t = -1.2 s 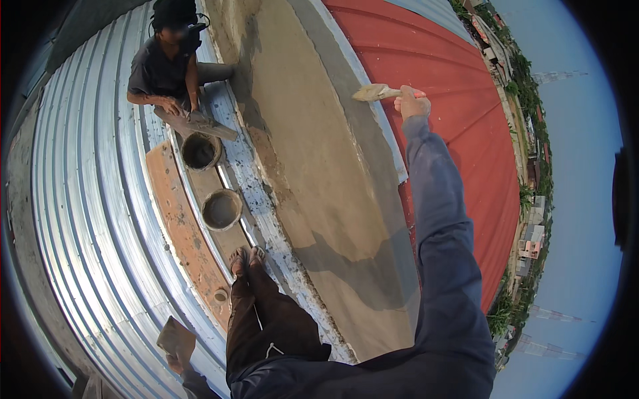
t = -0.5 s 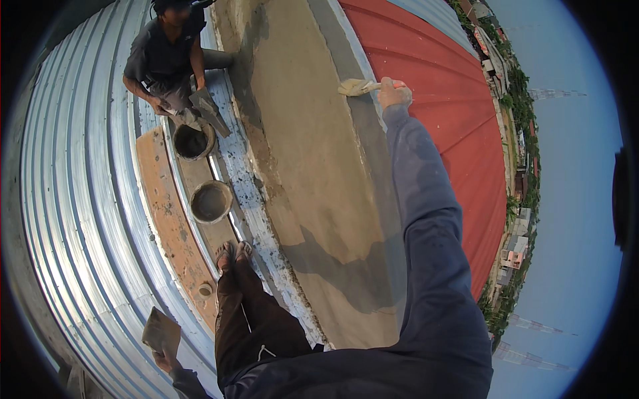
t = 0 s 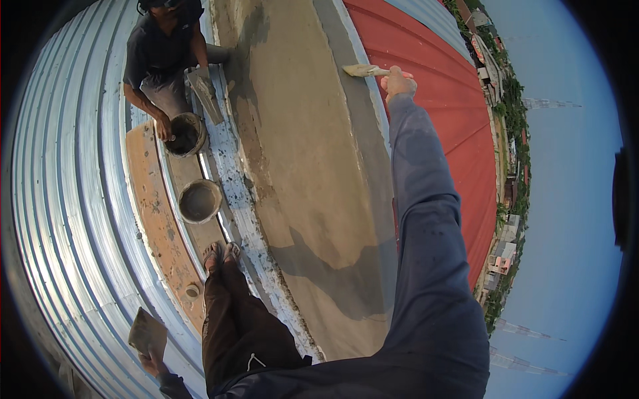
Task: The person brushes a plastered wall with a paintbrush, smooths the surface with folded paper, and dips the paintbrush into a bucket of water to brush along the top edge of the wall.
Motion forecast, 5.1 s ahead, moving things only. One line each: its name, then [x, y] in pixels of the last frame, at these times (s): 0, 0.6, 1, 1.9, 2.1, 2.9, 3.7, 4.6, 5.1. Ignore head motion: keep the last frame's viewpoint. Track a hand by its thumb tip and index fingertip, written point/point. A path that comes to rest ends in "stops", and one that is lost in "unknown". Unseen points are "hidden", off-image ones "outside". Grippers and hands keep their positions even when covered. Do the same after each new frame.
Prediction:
paintbrush with red-tipped handle: [375, 71] [362, 94] [388, 112] [384, 79] [390, 122] [407, 206] [384, 195] [385, 193] [390, 231]
folded cement-stained brown paper: [148, 334] [149, 336] [161, 337] [149, 340] [159, 343] [154, 334] [161, 339] [152, 330] [144, 327]
left hand: [149, 346]/[146, 346] [149, 347]/[145, 347] [159, 347]/[156, 346] [150, 350]/[145, 350] [157, 352]/[154, 353] [154, 344]/[150, 344] [160, 349]/[158, 350] [149, 337]/[145, 339] [140, 333]/[135, 335]
right hand: [395, 72]/[396, 77] [382, 87]/[381, 92] [408, 111]/[406, 113] [403, 74]/[402, 83] [409, 117]/[408, 120] [419, 188]/[419, 190] [395, 205]/[393, 195] [394, 193]/[393, 187] [395, 232]/[393, 225]

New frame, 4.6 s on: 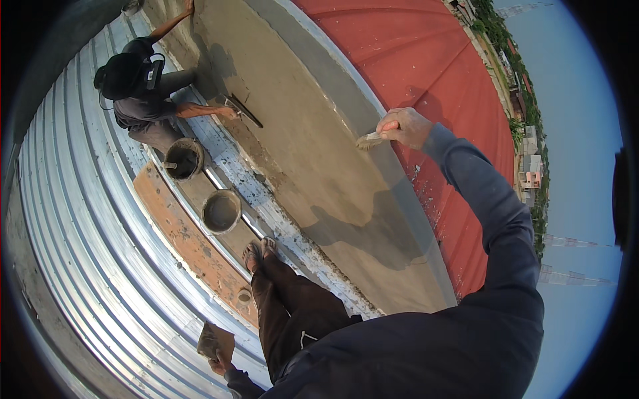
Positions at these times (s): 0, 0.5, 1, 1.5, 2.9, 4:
paintbrush with red-tipped handle: [375, 137] [395, 172] [345, 94] [375, 139] [399, 152] [301, 16]
folded cement-stained brown paper: [216, 342] [208, 341] [190, 334] [197, 327] [215, 341] [232, 353]
left hand: [214, 349]/[212, 353] [205, 348]/[202, 351] [190, 342]/[188, 346] [196, 333]/[191, 336] [216, 349]/[213, 352] [234, 361]/[232, 362]
right hand: [384, 134]/[381, 128] [400, 171]/[397, 165] [352, 102]/[350, 95] [385, 157]/[382, 149] [414, 158]/[411, 152] [311, 17]/[309, 12]

